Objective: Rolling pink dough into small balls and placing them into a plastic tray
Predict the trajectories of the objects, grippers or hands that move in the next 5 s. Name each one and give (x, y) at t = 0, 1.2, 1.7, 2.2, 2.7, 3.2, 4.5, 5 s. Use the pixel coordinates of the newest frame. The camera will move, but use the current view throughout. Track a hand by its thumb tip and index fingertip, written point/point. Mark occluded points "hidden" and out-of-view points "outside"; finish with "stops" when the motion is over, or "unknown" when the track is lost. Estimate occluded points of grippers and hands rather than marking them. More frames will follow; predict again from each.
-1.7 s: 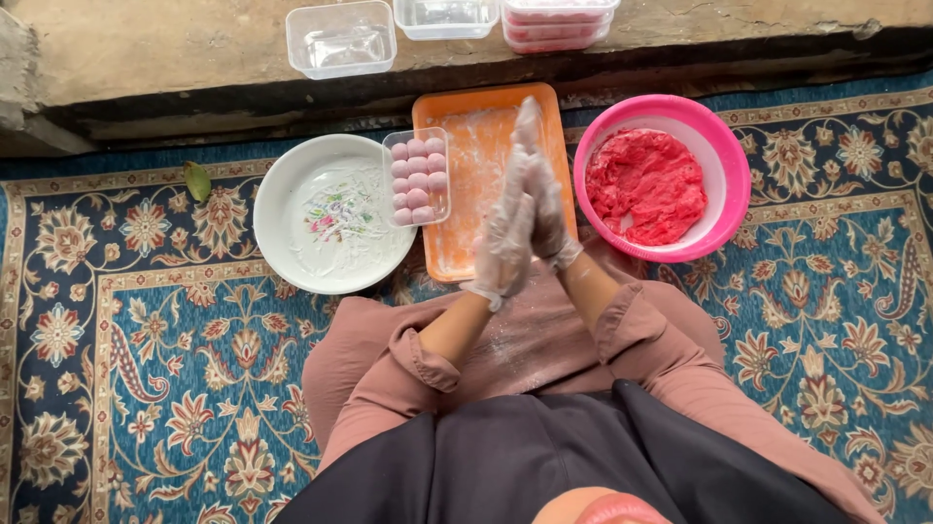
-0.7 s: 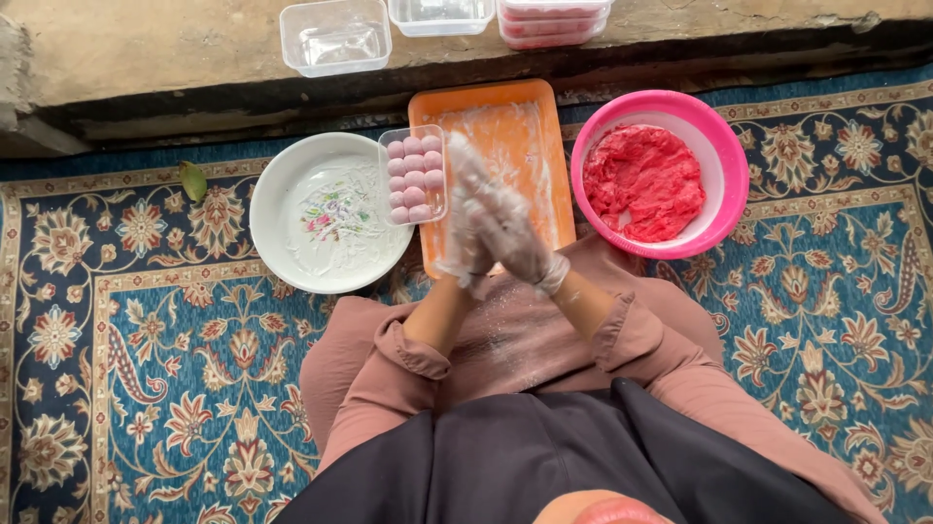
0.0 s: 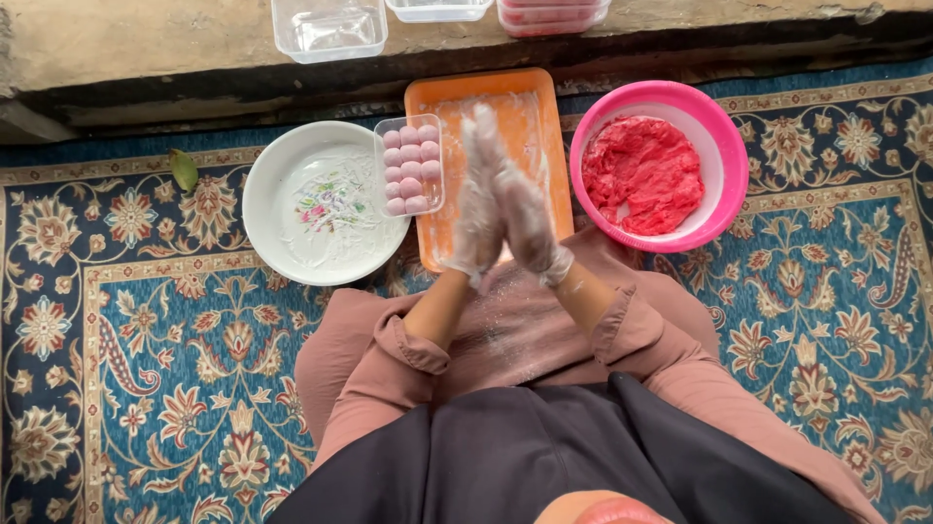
small darker pink dough ball: hidden (523, 201) hidden hidden (519, 201) (495, 171) (496, 155) (502, 168)
left hand: (482, 147)/(476, 118) (483, 171)/(465, 150) (466, 175)/(467, 146) (451, 170)/(433, 148) (509, 176)/(531, 152) (502, 175)/(477, 141) (497, 155)/(501, 148) (500, 160)/(494, 141)
right hand: (503, 184)/(484, 138) (532, 154)/(510, 104) (467, 197)/(453, 155) (471, 205)/(444, 174) (535, 139)/(507, 126) (492, 180)/(496, 161) (507, 155)/(505, 140) (479, 179)/(482, 144)

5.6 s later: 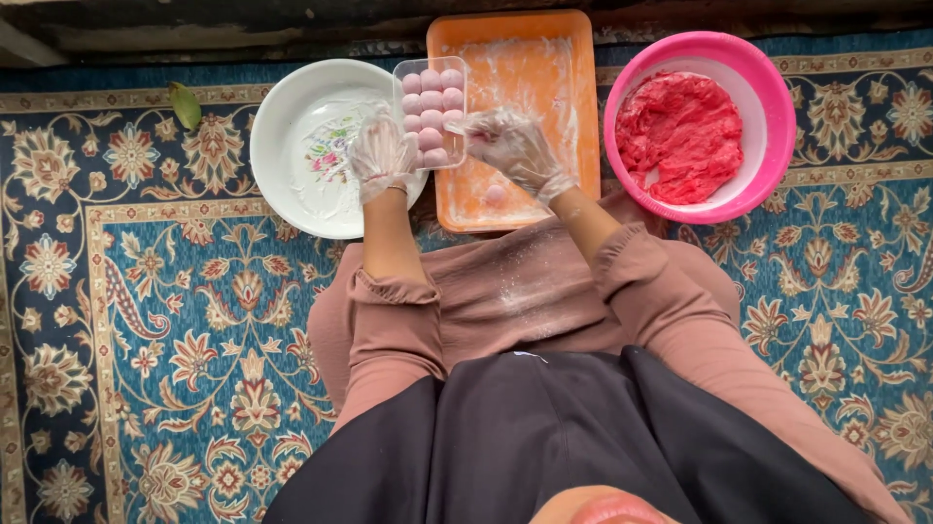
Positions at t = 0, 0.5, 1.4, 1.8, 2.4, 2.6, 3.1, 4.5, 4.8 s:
clear plastic tray of pink balls: (430, 114) (443, 121) (443, 120) (444, 120) (446, 119) (445, 118) (448, 119) (493, 97) (487, 94)
small darker pink dough ball: hidden hidden (463, 144) (463, 144) (467, 142) (468, 142) (472, 140) (539, 114) (534, 111)
small pale pink dough ball: (496, 194) (496, 194) (499, 171) (500, 161) (472, 158) (463, 157) (475, 155) (532, 150) (525, 149)
left hand: (400, 138)/(399, 133) (403, 133)/(413, 122) (413, 135)/(416, 143) (419, 141)/(416, 149) (415, 138)/(417, 148) (412, 135)/(418, 141) (428, 145)/(423, 156) (465, 108)/(481, 74) (453, 106)/(483, 72)
right hand: (466, 145)/(471, 137) (453, 132)/(450, 114) (499, 201)/(505, 185) (498, 152)/(512, 144) (456, 145)/(457, 134) (455, 142)/(453, 129) (482, 136)/(472, 115) (539, 123)/(554, 97) (537, 134)/(541, 103)

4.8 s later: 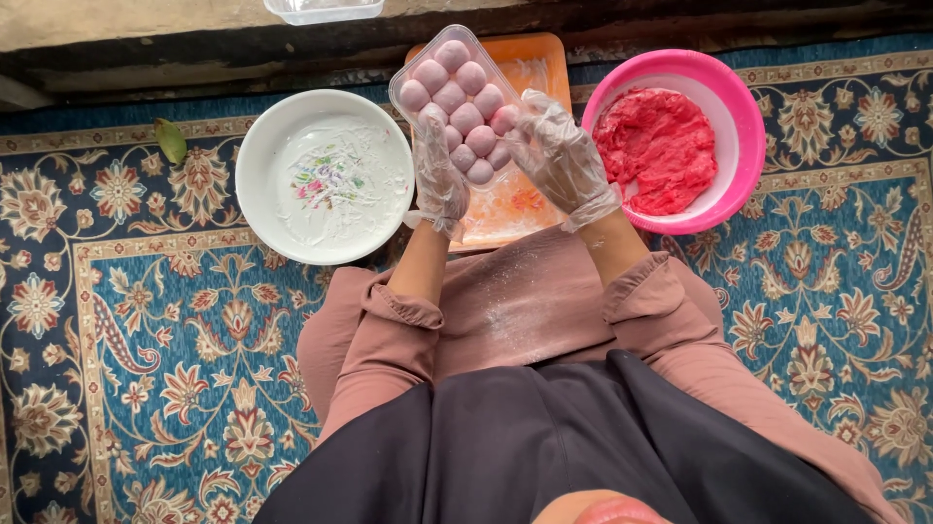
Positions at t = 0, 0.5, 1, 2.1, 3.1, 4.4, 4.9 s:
clear plastic tray of pink balls: (459, 105) (465, 115) (468, 118) (496, 133) (475, 126) (483, 141) (418, 155)
small darker pink dough ball: (506, 119) (508, 136) (511, 139) (529, 155) (510, 149) (502, 173) (438, 178)
small pale pink dough ball: (499, 154) (502, 166) (504, 169) (535, 174) (518, 169) (498, 191) (438, 195)
left hand: (428, 118)/(457, 85) (436, 119)/(462, 87) (437, 119)/(459, 93) (442, 126)/(450, 102) (435, 122)/(451, 100) (420, 125)/(430, 120) (348, 108)/(347, 92)
right hand: (512, 141)/(513, 112) (517, 140)/(506, 131) (509, 140)/(504, 110) (539, 119)/(526, 107) (512, 145)/(512, 116) (519, 128)/(510, 123) (437, 139)/(422, 127)

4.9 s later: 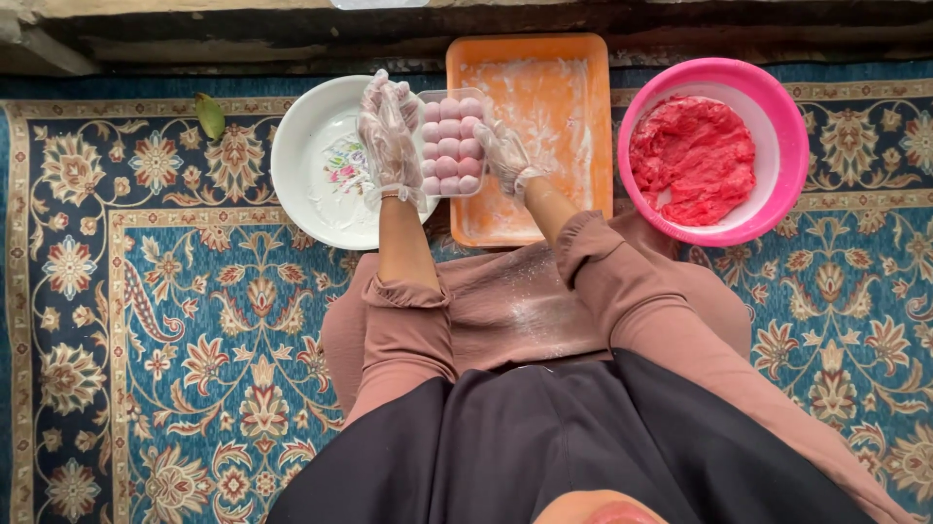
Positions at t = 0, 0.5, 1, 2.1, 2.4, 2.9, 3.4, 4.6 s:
clear plastic tray of pink balls: (450, 143) (451, 117) stops
small darker pink dough ball: (469, 167) (472, 139) stops
small pale pink dough ball: (468, 185) (473, 155) stops
left hand: (386, 91)/(385, 74) (394, 83)/(391, 66) (580, 150)/(598, 125) (645, 202)/(648, 153) (638, 206)/(636, 159) (638, 206)/(632, 161) (638, 205)/(633, 163) (650, 189)/(640, 141)
right hand: (471, 128)/(457, 115) (487, 121)/(482, 115) (709, 150)/(710, 125) (668, 141)/(665, 137) (644, 141)/(649, 140) (639, 154)/(646, 130) (628, 138)/(628, 144) (648, 157)/(646, 151)

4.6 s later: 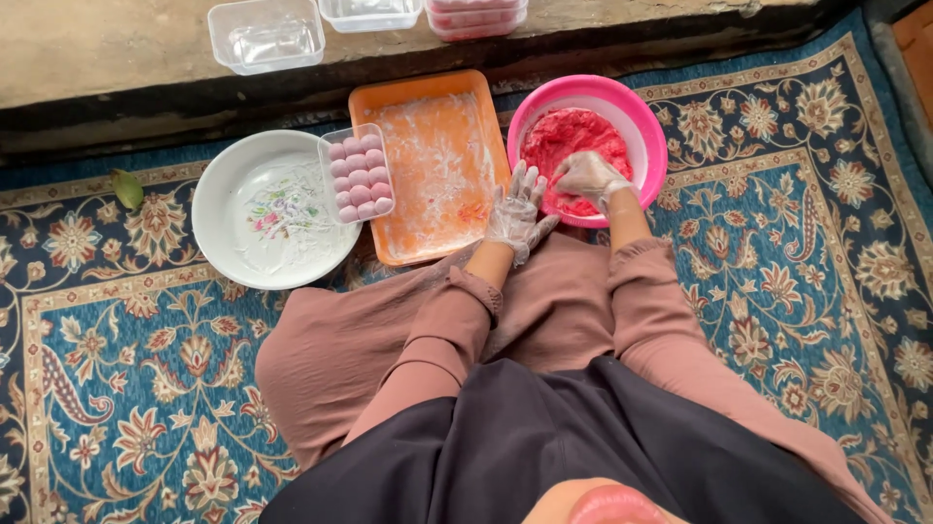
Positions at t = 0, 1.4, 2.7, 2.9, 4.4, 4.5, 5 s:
left hand: (559, 221)/(543, 179) (463, 218)/(453, 217) (462, 215)/(461, 205) (448, 218)/(445, 203) (442, 210)/(439, 197) (448, 210)/(447, 200) (467, 221)/(470, 226)
right hand: (551, 194)/(548, 188) (456, 218)/(452, 218) (458, 225)/(453, 208) (476, 214)/(468, 178) (457, 218)/(458, 188) (450, 234)/(458, 180) (455, 225)/(455, 212)

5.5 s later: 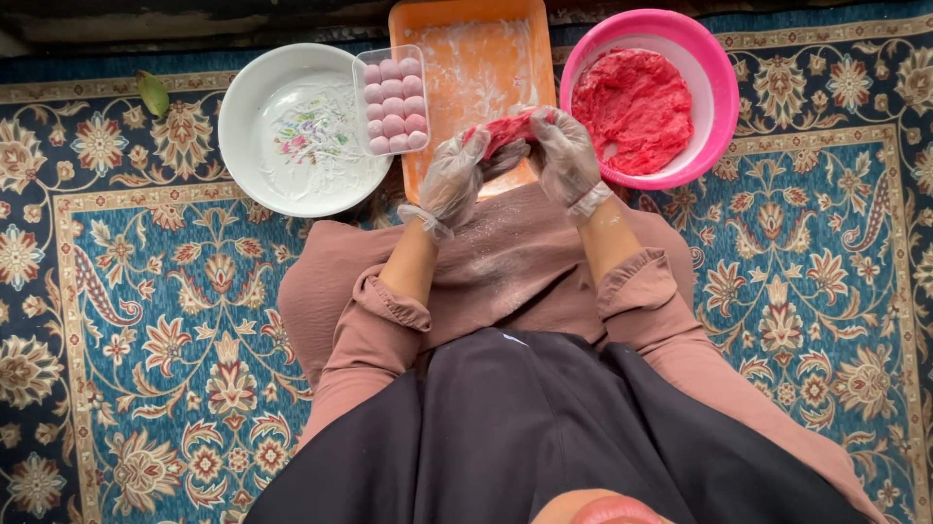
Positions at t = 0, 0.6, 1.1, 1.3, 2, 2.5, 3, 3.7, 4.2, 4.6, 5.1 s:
piece of red-pink dough: (506, 131) (472, 130) (498, 142) (495, 138) (503, 129) (480, 134) (492, 142) (507, 132) (498, 112) (485, 138) (500, 145)
left hand: (495, 120)/(508, 122) (509, 137)/(500, 124) (497, 147)/(500, 132) (504, 140)/(507, 138) (468, 122)/(483, 124) (500, 132)/(492, 115) (520, 145)/(516, 150) (482, 135)/(486, 130) (483, 132)/(500, 105) (501, 135)/(488, 119) (515, 151)/(516, 145)
right hand: (538, 108)/(527, 112) (489, 167)/(479, 140) (491, 154)/(494, 133) (492, 143)/(505, 133) (544, 101)/(531, 105) (490, 144)/(500, 102) (493, 154)/(501, 131) (539, 119)/(541, 116) (511, 155)/(538, 84) (500, 148)/(503, 103) (502, 157)/(511, 136)

